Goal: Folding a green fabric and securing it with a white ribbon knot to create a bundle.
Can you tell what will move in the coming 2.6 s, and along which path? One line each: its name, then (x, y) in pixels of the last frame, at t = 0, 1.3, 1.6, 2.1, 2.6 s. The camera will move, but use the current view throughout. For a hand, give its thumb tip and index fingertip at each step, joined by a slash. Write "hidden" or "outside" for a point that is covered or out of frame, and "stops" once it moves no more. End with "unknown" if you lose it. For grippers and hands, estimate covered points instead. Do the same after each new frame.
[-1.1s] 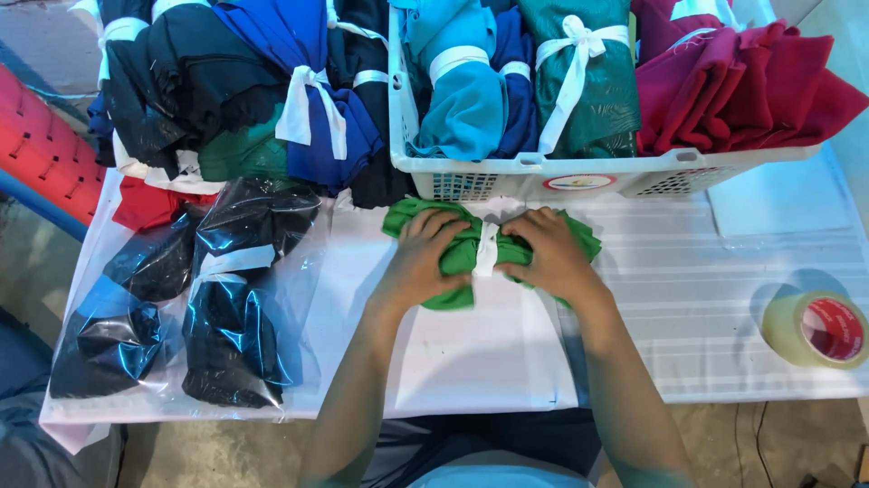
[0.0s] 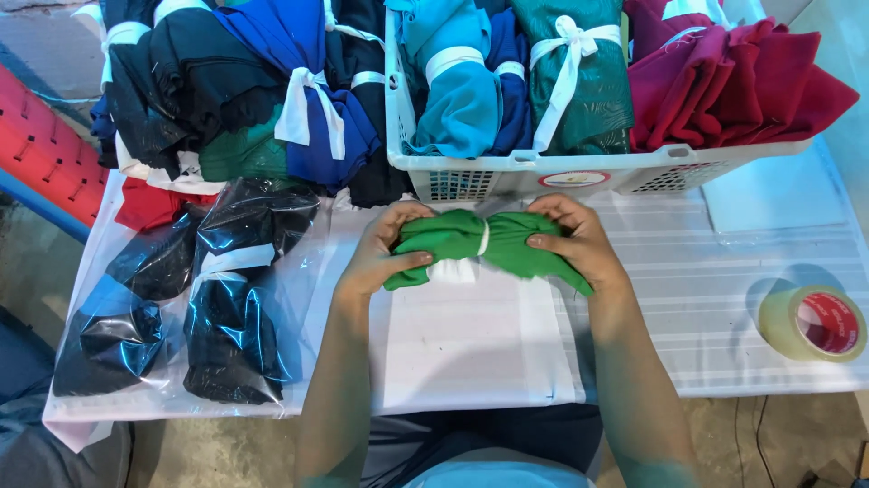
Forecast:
green fabric bundle with white ribbon: (485, 244) (480, 278) (479, 277) (478, 225) (467, 227)
left hand: (436, 261)/(429, 208) (478, 239)/(485, 268) (472, 240)/(469, 279) (454, 245)/(464, 217) (445, 242)/(469, 233)
right hand: (527, 243)/(528, 207) (522, 225)/(514, 223) (521, 225)/(512, 220) (536, 218)/(488, 203) (485, 239)/(498, 203)

